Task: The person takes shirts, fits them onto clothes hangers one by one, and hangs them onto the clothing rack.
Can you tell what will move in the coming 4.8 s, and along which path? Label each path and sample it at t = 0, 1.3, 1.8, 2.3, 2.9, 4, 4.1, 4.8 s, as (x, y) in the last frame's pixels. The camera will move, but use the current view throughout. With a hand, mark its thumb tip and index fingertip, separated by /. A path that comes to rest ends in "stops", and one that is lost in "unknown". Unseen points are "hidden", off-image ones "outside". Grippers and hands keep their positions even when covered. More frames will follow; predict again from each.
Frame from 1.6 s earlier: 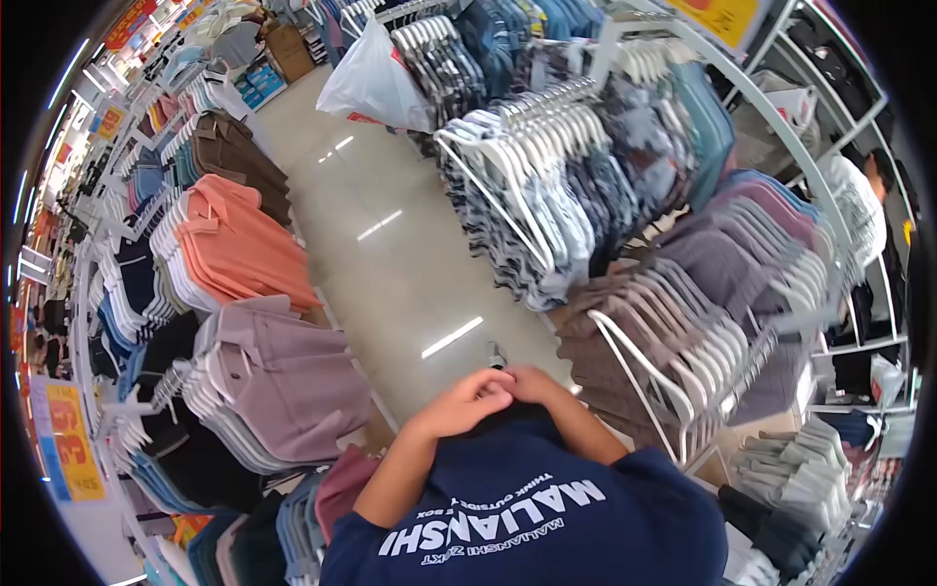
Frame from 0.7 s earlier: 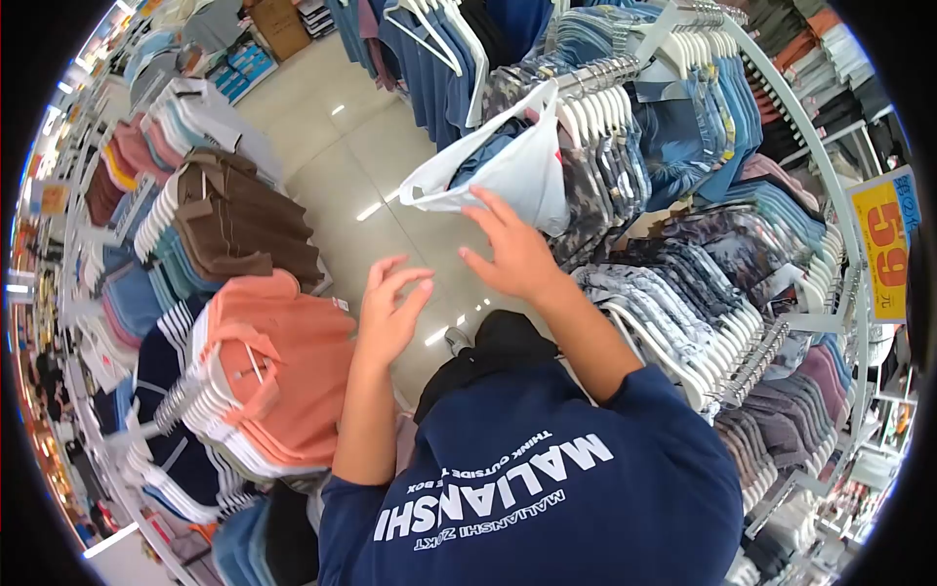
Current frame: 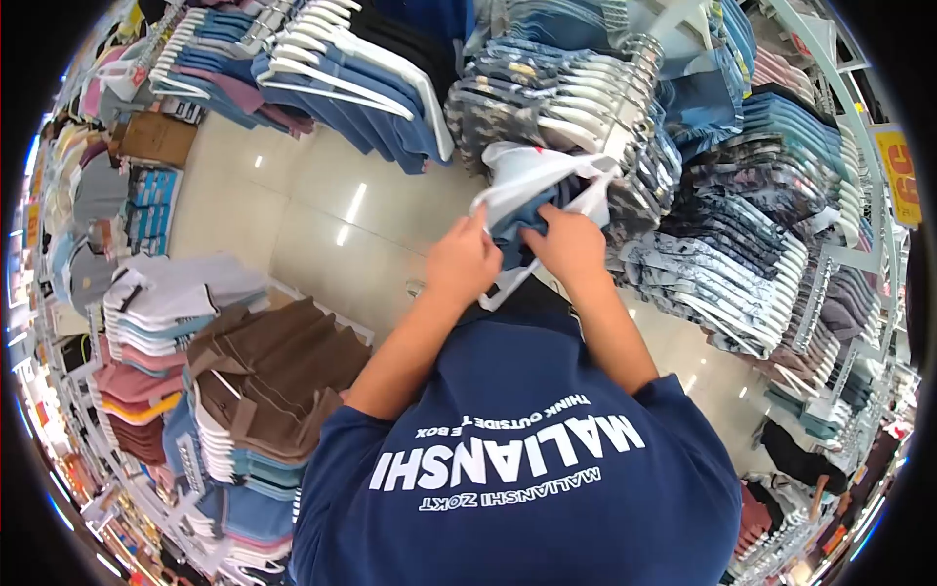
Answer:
teal polo shirt: (524, 227) (162, 264) (174, 171) (170, 104) (159, 103) (147, 115) (138, 113) (139, 111)
white plastic bag: (530, 176) (202, 110) stops
left hand: (485, 243)/(477, 202) (181, 236)/(193, 207) (203, 197)/(213, 180) (173, 145)/(183, 136) (168, 105)/(180, 99) (137, 119)/(139, 113) (137, 116)/(140, 110) (153, 107)/(157, 104)
right hand: (528, 236)/(549, 216) (177, 206)/(178, 189) (180, 142)/(184, 132) (196, 69)/(199, 63) (173, 124)/(181, 118) (168, 135)/(177, 122) (151, 136)/(164, 123) (141, 125)/(148, 112)

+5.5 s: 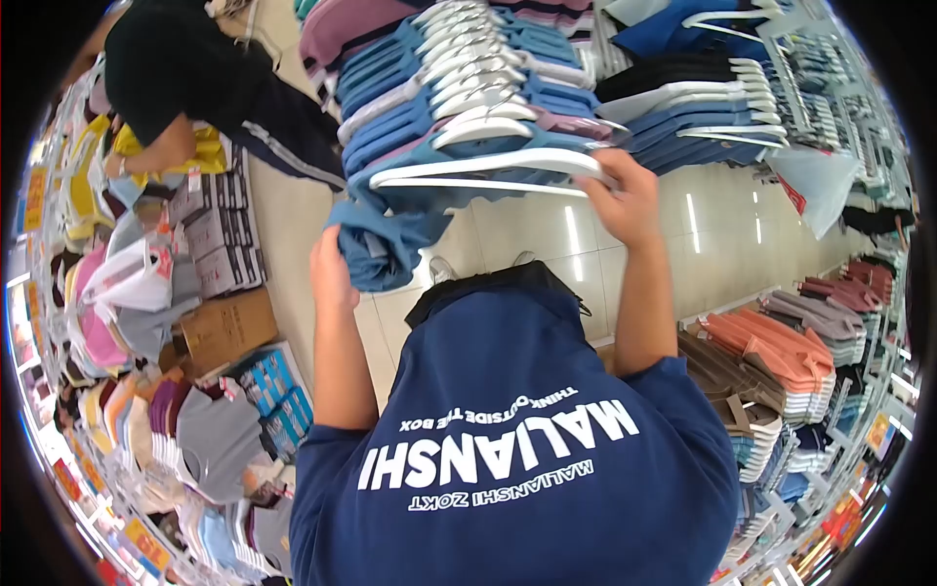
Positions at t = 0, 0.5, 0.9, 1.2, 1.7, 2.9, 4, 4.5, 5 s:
teal polo shirt: (381, 245) (410, 230) (460, 251) (460, 245) (439, 228) (482, 192) (472, 188) (487, 186) (490, 188)
white clothes hanger: (490, 163) (473, 237) (507, 204) (470, 225) (485, 196) (479, 139) (485, 141) (493, 144) (493, 144)
left hand: (336, 218)/(351, 217) (418, 237)/(412, 210) (434, 266)/(412, 237) (409, 270)/(389, 254) (352, 216)/(342, 223) (390, 198)/(383, 188) (399, 185)/(395, 161) (385, 201)/(358, 185) (490, 249)/(470, 242)
right hand: (578, 179)/(586, 164) (512, 257)/(510, 241) (494, 245)/(492, 216) (553, 206)/(548, 184) (562, 243)/(556, 227) (495, 166)/(520, 120) (540, 165)/(549, 147) (591, 220)/(618, 199) (660, 278)/(668, 267)

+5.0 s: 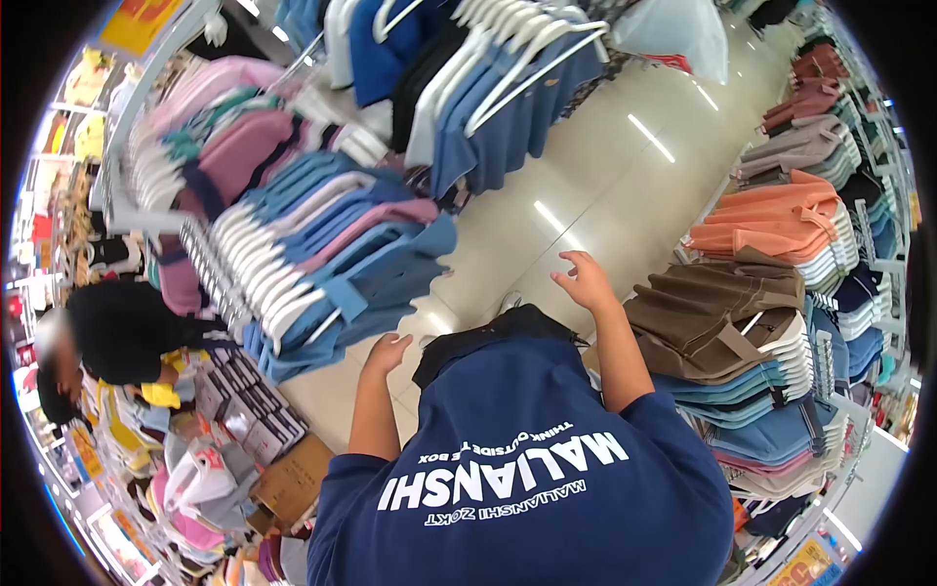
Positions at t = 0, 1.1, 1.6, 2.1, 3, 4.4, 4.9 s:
royal blue polo shirt with black collar: hidden hidden (683, 23) outside (658, 69) (607, 25) outside
white clothes hanger: (530, 66) (530, 66) (530, 66) (530, 66) (530, 66) outside (649, 53)
left hand: (408, 339)/(397, 338) (649, 106)/(640, 103) (708, 62)/(682, 48) (705, 35)/(682, 18) (681, 61)/(655, 56) outside outside
right hand: (554, 275)/(562, 255) (711, 91)/(710, 87) (694, 31)/(696, 28) (812, 37)/(812, 31) (687, 57)/(675, 59) outside outside

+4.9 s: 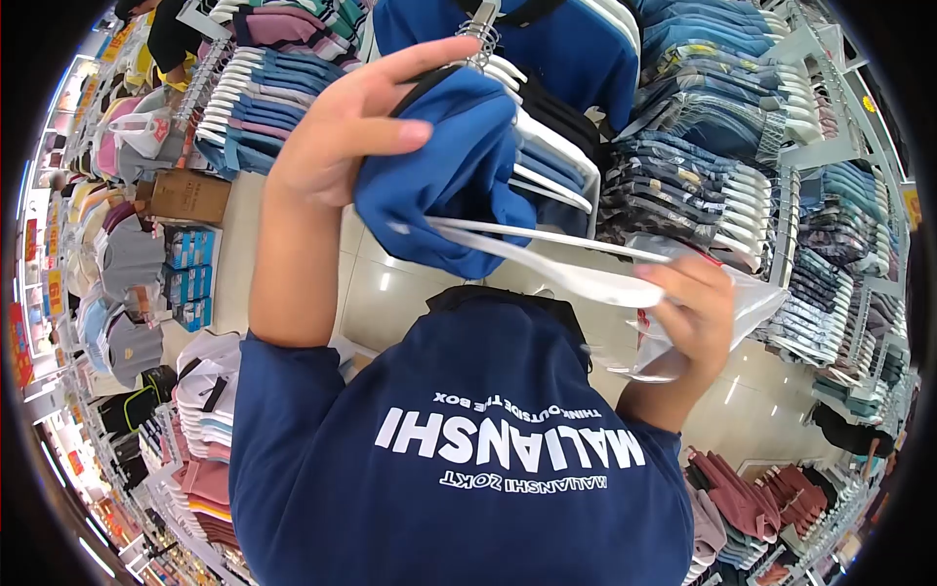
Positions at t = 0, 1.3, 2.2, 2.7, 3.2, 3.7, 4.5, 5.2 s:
royal blue polo shirt with black collar: (439, 168) (459, 167) (472, 218) (499, 259) (466, 216) (397, 249) (488, 212) (549, 166)
white clothes hanger: (564, 271) (677, 174) (545, 217) (476, 242) (421, 193) (407, 195) (455, 160) (659, 99)
left hand: (432, 129)/(476, 59) (405, 201)/(385, 188) (412, 129)/(400, 101) (416, 251)/(415, 219) (325, 210)/(329, 195) (287, 217)/(302, 192) (397, 199)/(399, 193) (526, 70)/(545, 70)
right hand: (639, 294)/(646, 261) (581, 201)/(626, 158) (621, 191)/(622, 160) (586, 240)/(604, 186) (605, 220)/(612, 212) (495, 226)/(505, 197) (506, 287)/(512, 277) (694, 148)/(715, 123)

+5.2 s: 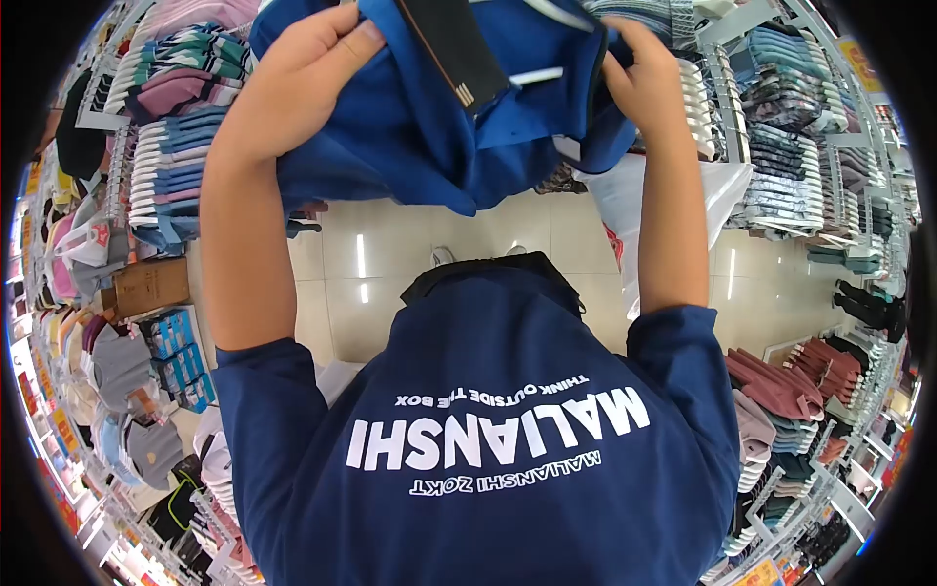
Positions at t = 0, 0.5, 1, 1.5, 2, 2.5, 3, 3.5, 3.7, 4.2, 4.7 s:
royal blue polo shirt with black collar: (447, 117) (479, 112) (416, 201) (400, 213) (435, 217) (708, 80) (535, 67) (477, 15) (452, 9) (386, 17) (450, 23)
white clothes hanger: (549, 18) outside (391, 138) (370, 170) (432, 142) hidden outside outside outside outside outside
white plastic bag: (630, 212) (630, 212) (630, 212) (630, 212) (630, 212) (630, 212) (630, 212) (630, 212) (630, 212) (630, 212) (704, 186)
left hand: (380, 32)/(405, 26) (353, 80)/(348, 72) (299, 218)/(300, 212) (301, 229)/(301, 222) (279, 228)/(281, 207) (496, 100)/(483, 71) (469, 102)/(441, 84) (468, 110)/(444, 95) (469, 110)/(447, 94) (481, 145)/(476, 118) (530, 238)/(531, 225)
right hand: (598, 48)/(609, 17) (615, 72)/(618, 58) (490, 163)/(487, 146) (450, 182)/(449, 167) (583, 168)/(574, 140) (888, 175)/(891, 164) outside outside outside outside (675, 222)/(684, 216)

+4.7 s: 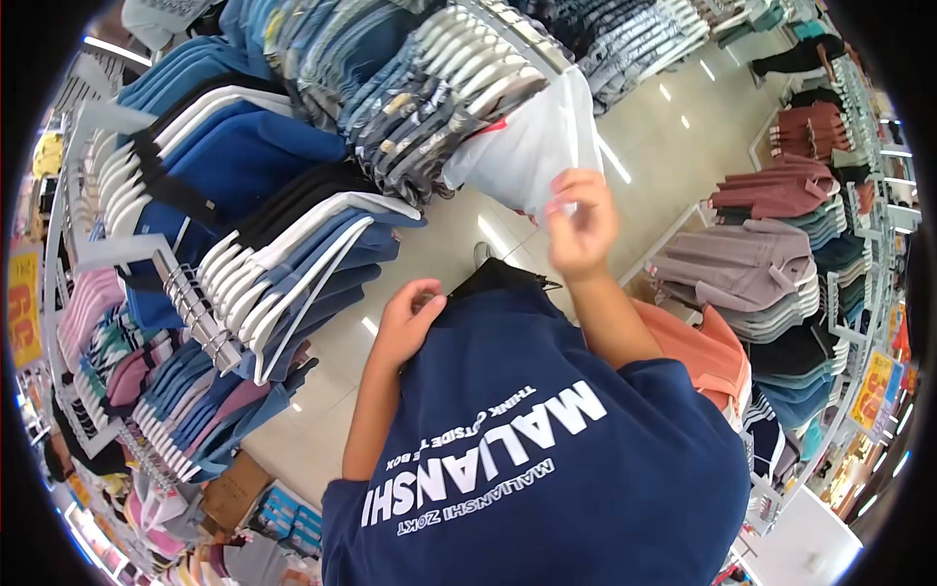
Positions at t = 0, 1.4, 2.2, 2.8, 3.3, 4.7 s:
slate blue polo shirt: hidden (546, 130) (656, 344) (414, 350) (386, 370) (353, 357)
white plastic bag: (534, 149) (541, 174) (546, 163) stops
left hand: (439, 301)/(435, 285) (467, 184)/(460, 183) (583, 328)/(587, 255) (385, 363)/(368, 353) (374, 397)/(336, 375) (354, 376)/(329, 388)
right hand: (539, 202)/(542, 191) (543, 173)/(530, 156) (717, 400)/(688, 405) (441, 383)/(446, 381) (396, 367)/(417, 345) (385, 369)/(376, 355)

